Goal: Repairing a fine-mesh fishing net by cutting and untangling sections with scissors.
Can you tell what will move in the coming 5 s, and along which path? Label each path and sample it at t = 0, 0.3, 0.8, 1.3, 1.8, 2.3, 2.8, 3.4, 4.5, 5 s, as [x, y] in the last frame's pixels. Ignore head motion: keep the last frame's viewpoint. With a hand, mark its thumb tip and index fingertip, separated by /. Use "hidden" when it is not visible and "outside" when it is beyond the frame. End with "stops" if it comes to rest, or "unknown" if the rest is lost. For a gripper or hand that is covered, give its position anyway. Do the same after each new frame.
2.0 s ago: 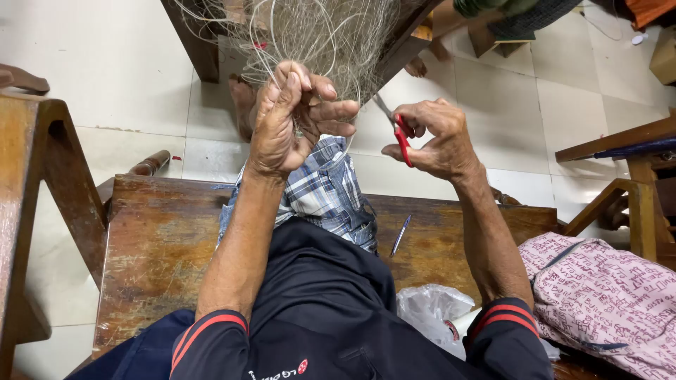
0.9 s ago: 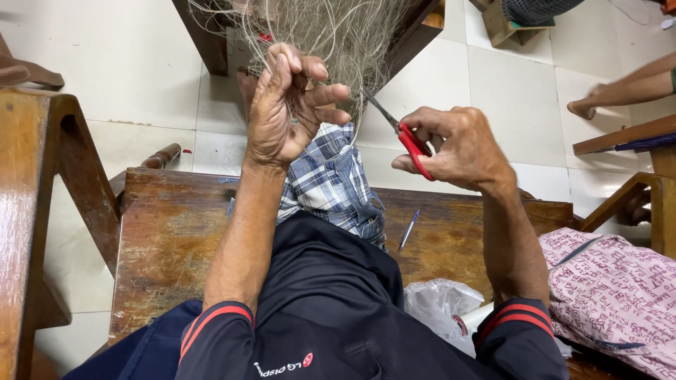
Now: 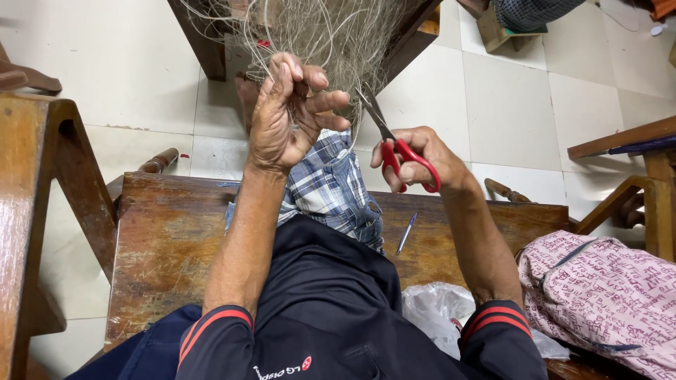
red-handled scissors: [393, 146] [400, 121] [401, 129] [404, 150] [415, 106] [459, 72] [512, 113] [518, 115] [510, 112] [472, 79]
tangled fine-mesh fishing net with cord: [317, 44] [313, 46] [314, 45] [319, 47] [321, 40] [322, 37] [331, 40] [328, 45] [326, 44] [321, 37]
left hand: [284, 67]/[298, 73] [284, 71]/[296, 76] [279, 66]/[292, 72] [263, 57]/[283, 63] [259, 60]/[278, 67] [251, 61]/[272, 68] [238, 55]/[258, 59] [242, 55]/[259, 63] [252, 55]/[264, 58] [238, 51]/[255, 66]
right hand: [401, 174]/[375, 164] [408, 139]/[377, 143] [410, 158]/[378, 150] [409, 160]/[379, 142] [439, 118]/[402, 94] [484, 83]/[450, 53] [528, 133]/[501, 94] [530, 132]/[501, 99] [519, 121]/[488, 97] [474, 90]/[444, 70]

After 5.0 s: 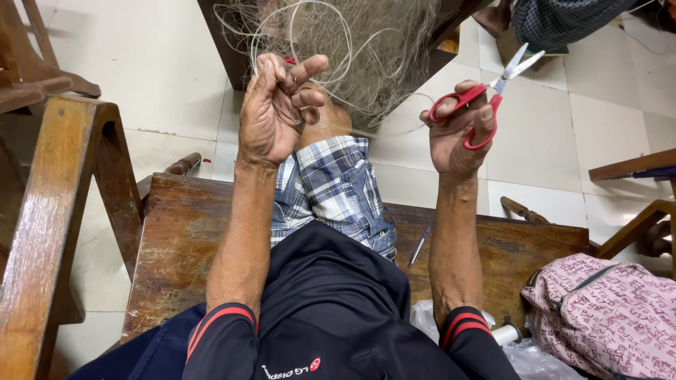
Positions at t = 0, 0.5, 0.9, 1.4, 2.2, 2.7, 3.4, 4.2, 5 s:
red-handled scissors: [487, 96] [474, 96] [493, 103] [482, 106] [435, 105] [401, 112] [393, 110] [399, 106] [387, 110]
left hand: [266, 64]/[281, 78] [270, 65]/[285, 79] [287, 71]/[294, 86] [284, 68]/[294, 84] [289, 68]/[300, 84] [296, 72]/[305, 87] stops
right hand: [489, 106]/[460, 86] [470, 106]/[448, 90] [488, 114]/[468, 95] [475, 116]/[457, 98] [414, 126]/[407, 102] [384, 123]/[409, 108] [397, 109]/[408, 113] [380, 120]/[405, 108] [388, 108]/[399, 113]

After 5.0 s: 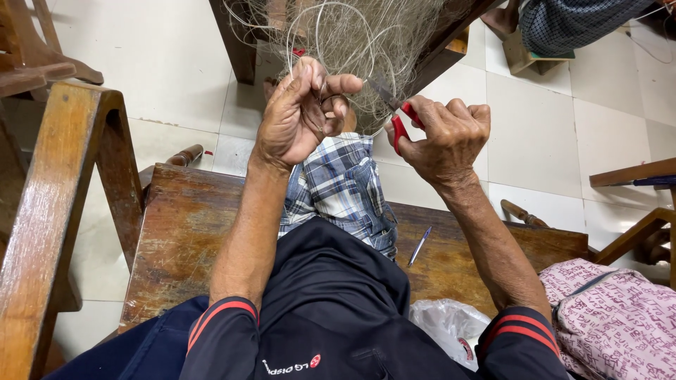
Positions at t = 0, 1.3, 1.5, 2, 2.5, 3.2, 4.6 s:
red-handled scissors: [397, 111] [402, 109] [401, 110] [401, 110] [400, 107] [399, 101] [398, 96]
right hand: [398, 109]/[409, 115] [407, 104]/[417, 114] [405, 106]/[416, 110] [404, 107]/[416, 116] [406, 103]/[417, 114] [406, 97]/[415, 105] [406, 93]/[412, 100]

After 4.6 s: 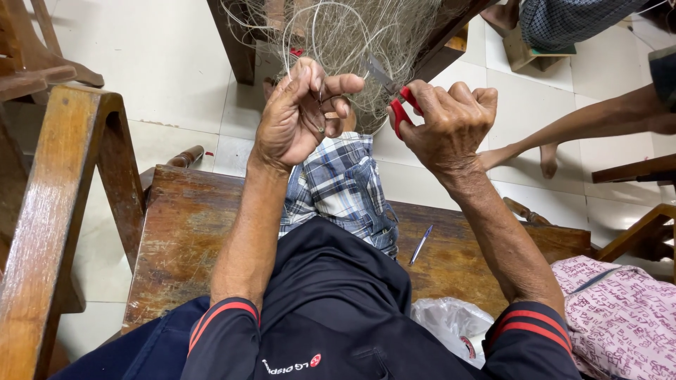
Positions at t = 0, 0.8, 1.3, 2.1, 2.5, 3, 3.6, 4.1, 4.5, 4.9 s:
red-handled scissors: [396, 96] [399, 103] [390, 110] [388, 105] [392, 107] [402, 105] [384, 178] [404, 139] [511, 154] [483, 183]
tangled fine-mesh fishing net with cord: [343, 55] [351, 56] [351, 66] [350, 63] [349, 63] [347, 61] [367, 61] [378, 61] [381, 62] [376, 60]
left hand: [306, 67]/[315, 89] [303, 69]/[312, 90] [297, 72]/[309, 91] [297, 75]/[308, 90] [296, 73]/[307, 91] [294, 72]/[305, 91] [281, 67]/[299, 82] [251, 104]/[289, 95] [229, 121]/[258, 113] [217, 110]/[241, 103]
right hand: [404, 93]/[411, 99] [401, 101]/[415, 109] [392, 113]/[405, 109] [373, 106]/[401, 109] [366, 122]/[403, 117] [379, 117]/[408, 116] [361, 190]/[361, 172] [401, 154]/[374, 120] [508, 179]/[488, 130] [459, 214]/[455, 153]

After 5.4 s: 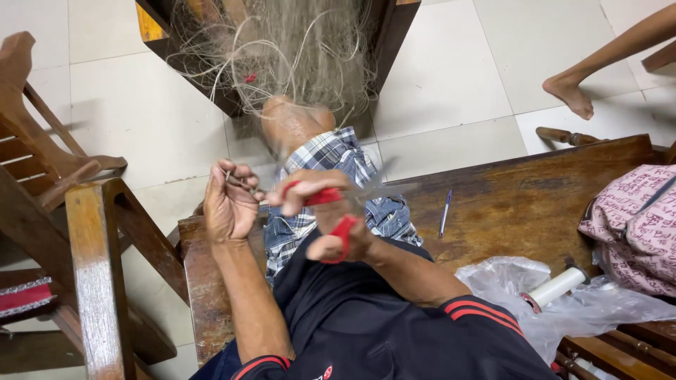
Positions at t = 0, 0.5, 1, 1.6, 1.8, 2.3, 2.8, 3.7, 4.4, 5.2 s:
red-handled scissors: [343, 206] [627, 145] [600, 103] [419, 216] [418, 215] [420, 225] hidden hidden hidden [413, 243]
tangled fine-mesh fishing net with cord: [290, 61] [282, 73] [290, 68] [284, 64] [282, 65] [280, 68] [280, 69] [284, 67] [267, 50] [302, 52]
left hand: [214, 170]/[228, 164] [197, 178]/[196, 169] [167, 152]/[200, 157] [234, 162]/[262, 169] [237, 161]/[263, 169] [249, 166]/[272, 177] [255, 174]/[275, 183] [355, 187]/[379, 185] [281, 64]/[299, 59] [278, 90]/[289, 94]
right hand: [315, 264]/[297, 193] outside/[602, 128] [607, 120]/[580, 73] [415, 229]/[428, 217] [418, 229]/[427, 218] [420, 237]/[424, 234] [413, 240]/[410, 237] [399, 193]/[391, 187] [526, 213]/[516, 205] [537, 166]/[532, 152]

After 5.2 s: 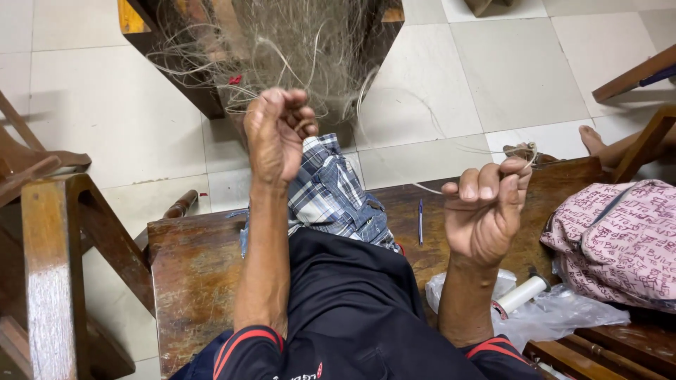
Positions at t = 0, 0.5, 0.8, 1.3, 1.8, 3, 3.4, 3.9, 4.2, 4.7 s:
tangled fine-mesh fishing net with cord: [301, 58] [294, 54] [294, 49] [284, 61] [291, 58] [275, 60] [276, 55] [277, 47] [293, 52] [289, 65]
left hand: [272, 93]/[283, 98] [328, 104]/[335, 102] [302, 85]/[312, 82] [104, 92]/[121, 99] [94, 101]/[117, 100] [231, 151]/[236, 147] [336, 166]/[341, 162] [274, 115]/[311, 105] [217, 16]/[231, 39] [113, 97]/[141, 105]
right hand: [516, 178]/[512, 165] [559, 195]/[556, 165] [565, 182]/[569, 157] [507, 128]/[502, 120] [499, 134]/[493, 129] [454, 138]/[442, 129] [392, 166]/[372, 142] [440, 184]/[420, 172] [448, 151]/[437, 136] [401, 140]/[396, 137]

